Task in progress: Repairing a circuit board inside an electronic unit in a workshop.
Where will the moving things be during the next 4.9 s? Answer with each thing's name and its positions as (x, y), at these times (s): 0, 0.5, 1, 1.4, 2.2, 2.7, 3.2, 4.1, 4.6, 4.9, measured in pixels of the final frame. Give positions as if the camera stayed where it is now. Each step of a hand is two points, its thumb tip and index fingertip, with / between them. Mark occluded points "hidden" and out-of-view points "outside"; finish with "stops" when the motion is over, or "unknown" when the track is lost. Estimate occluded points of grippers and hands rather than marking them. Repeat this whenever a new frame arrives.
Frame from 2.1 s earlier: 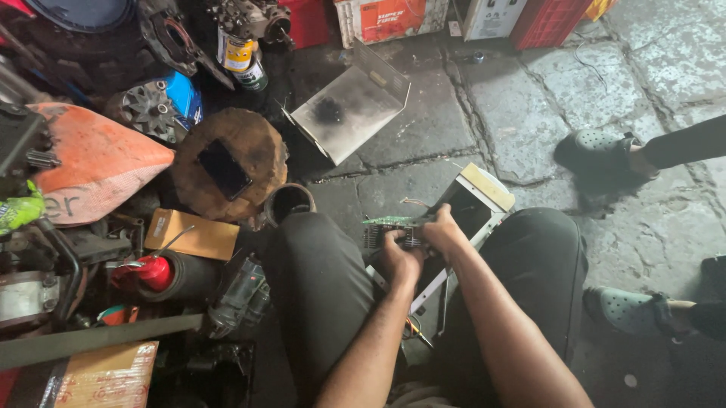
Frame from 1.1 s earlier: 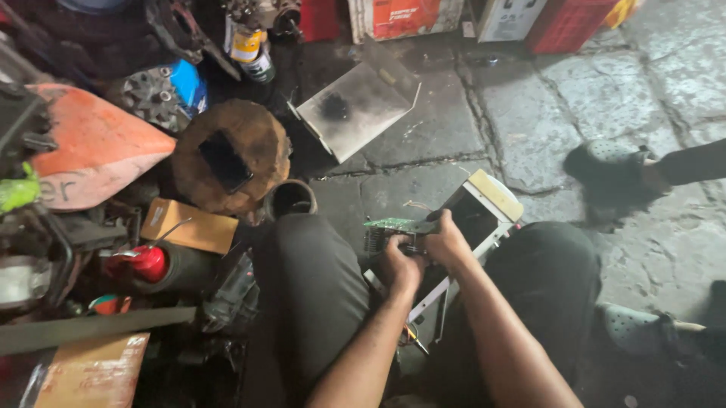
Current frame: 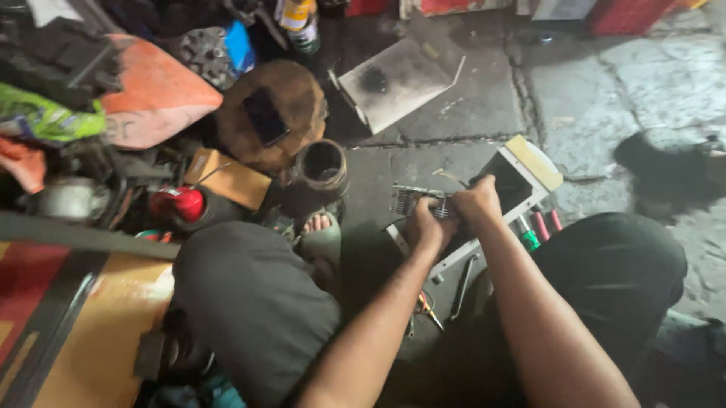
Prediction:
left hand: (448, 214)/(436, 202) (452, 224)/(436, 213) (452, 223)/(430, 208) (448, 247)/(433, 218) (436, 242)/(427, 215) (441, 237)/(430, 215) (446, 243)/(430, 217) (444, 245)/(429, 221) (440, 239)/(429, 216) (438, 236)/(432, 216)
right hand: (459, 194)/(479, 181) (458, 211)/(485, 192) (446, 215)/(464, 196) (441, 214)/(449, 190) (446, 211)/(455, 185) (446, 213)/(456, 195) (443, 210)/(459, 188) (441, 212)/(453, 189) (442, 217)/(456, 195) (440, 214)/(458, 195)

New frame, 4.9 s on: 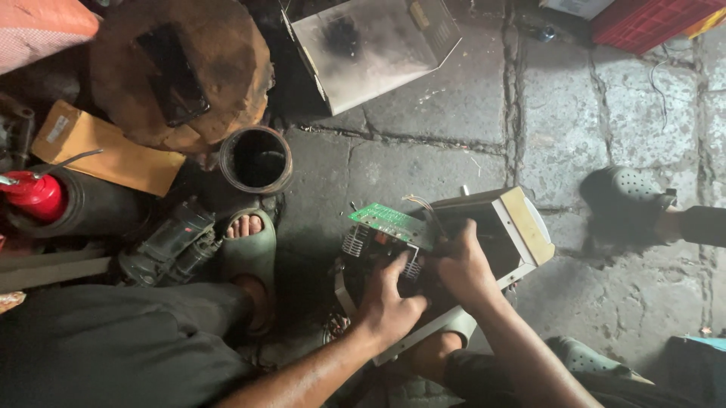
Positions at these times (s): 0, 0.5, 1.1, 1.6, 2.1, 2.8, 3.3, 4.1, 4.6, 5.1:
left hand: (421, 295)/(414, 259) (422, 294)/(414, 256) (423, 295)/(409, 252) (421, 295)/(401, 249) (416, 290)/(406, 252) (417, 286)/(408, 250) (415, 287)/(412, 252) (419, 282)/(424, 253) stops

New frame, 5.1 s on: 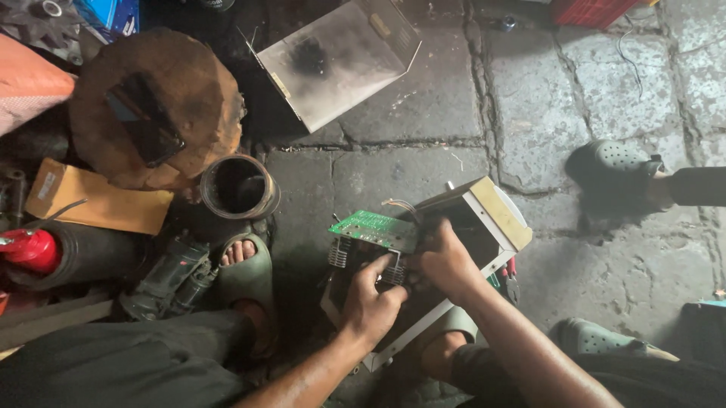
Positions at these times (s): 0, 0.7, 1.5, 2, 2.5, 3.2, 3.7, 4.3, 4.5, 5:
green circuit board with heat sinks: (372, 238) (381, 232) (379, 267) (370, 235) (375, 234) (326, 249) (326, 243) (380, 212) stops
open metal chassis with yellowed front panel: (427, 263) (427, 263) (439, 284) (424, 273) (424, 252) (371, 249) (369, 246) (349, 274) (343, 277) (348, 255)
left hand: (402, 289)/(399, 260) (408, 294)/(398, 254) (342, 206)/(321, 196) (332, 207)/(319, 216) (342, 215)/(332, 214) (286, 246)/(273, 242) (287, 233)/(287, 227) (273, 228)/(240, 192) (273, 225)/(251, 197) (279, 233)/(262, 213)
right hand: (410, 259)/(419, 228) (420, 257)/(423, 218) (453, 274)/(449, 251) (482, 277)/(489, 255) (453, 247)/(474, 229) (400, 216)/(422, 187) (391, 256)/(432, 201) (389, 259)/(353, 193) (374, 275)/(353, 207) (376, 363)/(392, 345)

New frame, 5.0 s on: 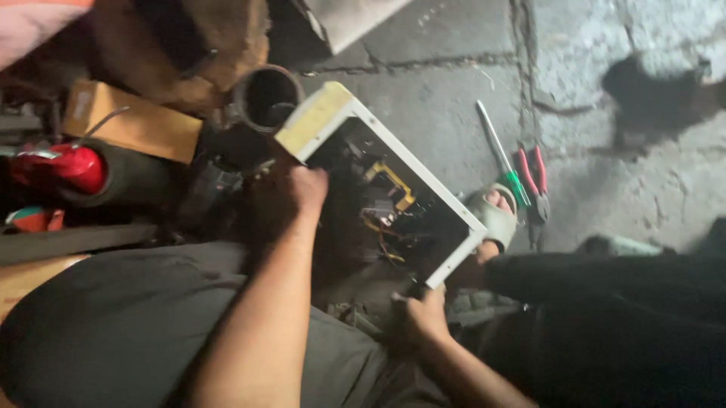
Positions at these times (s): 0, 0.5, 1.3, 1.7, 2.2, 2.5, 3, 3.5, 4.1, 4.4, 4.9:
open metal chassis with yellowed front panel: (380, 193) (389, 197) (414, 156) (414, 159) (413, 151) (417, 170) (430, 207) (392, 167) (407, 153) (399, 152) (425, 138)
left hand: (311, 170)/(294, 149) (321, 162)/(306, 140) (363, 106)/(335, 82) (364, 98)/(343, 77) (400, 85)/(368, 62) unknown
right hand: (410, 296)/(425, 281) (422, 275)/(429, 279) (471, 196)/(475, 190) (463, 189)/(481, 169) (444, 187)/(490, 170) (428, 186)/(460, 162) outside (558, 291)/(542, 224) (496, 120)/(517, 95) (502, 136)/(492, 105) (518, 159)/(493, 155)

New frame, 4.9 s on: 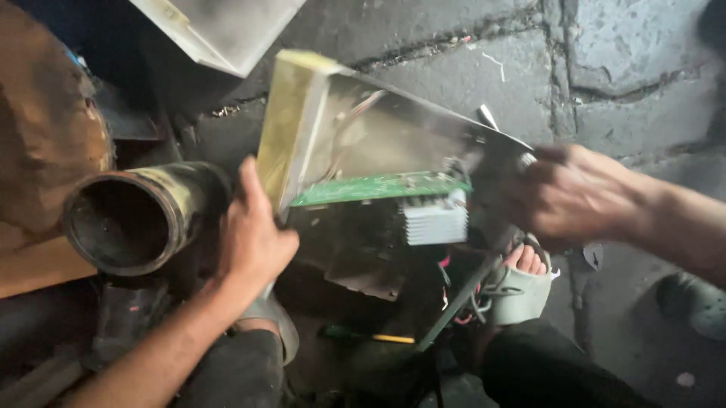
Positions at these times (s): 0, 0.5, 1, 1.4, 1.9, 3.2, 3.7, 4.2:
open metal chassis with yellowed front panel: (386, 198) (425, 210) (403, 194) (399, 193) (349, 176) (372, 128) (387, 154) (426, 128)
left hand: (287, 229)/(247, 158) (372, 142)/(462, 75) (426, 128)/(483, 116) (281, 229)/(258, 235) (310, 241)/(303, 256) (250, 268)/(256, 279) (209, 390)/(238, 392) (227, 389)/(249, 385)
right hand: (528, 208)/(490, 205) (476, 366)/(478, 355) (383, 336)/(370, 324) (502, 301)/(486, 277) (465, 145)/(467, 94) (453, 168)/(487, 135) (457, 178)/(504, 152) (494, 166)/(535, 152)

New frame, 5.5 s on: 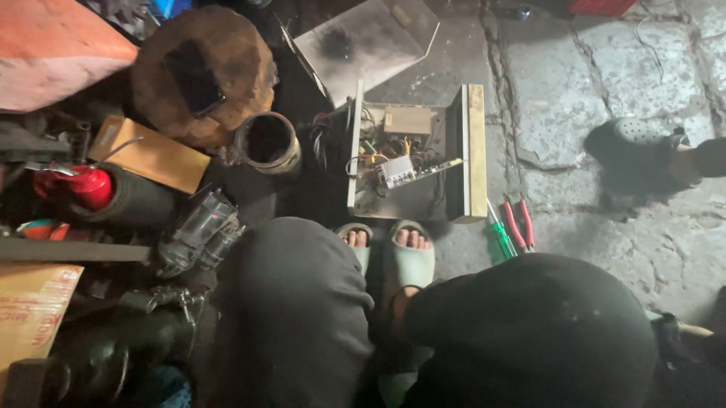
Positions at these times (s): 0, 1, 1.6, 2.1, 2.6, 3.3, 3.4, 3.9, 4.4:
green circuit board with heat sinks: (417, 171) (407, 167) (407, 192) (405, 189) (399, 183) (398, 191) (398, 190) (402, 185) (405, 184)
left hand: (315, 241)/(325, 240) (371, 176)/(389, 184) (376, 204)/(375, 203) (378, 205)/(373, 200) (381, 206)/(376, 199) (371, 209)/(370, 200) (373, 208)/(371, 197) (385, 202)/(375, 189) (374, 183)/(381, 191)
right hand: (526, 285)/(530, 288) (433, 185)/(432, 172) (426, 237)/(423, 227) (422, 227)/(421, 221) (417, 175)/(414, 156) (416, 188)/(416, 157) (417, 189)/(416, 157) (417, 186)/(417, 159) (427, 193)/(416, 161)

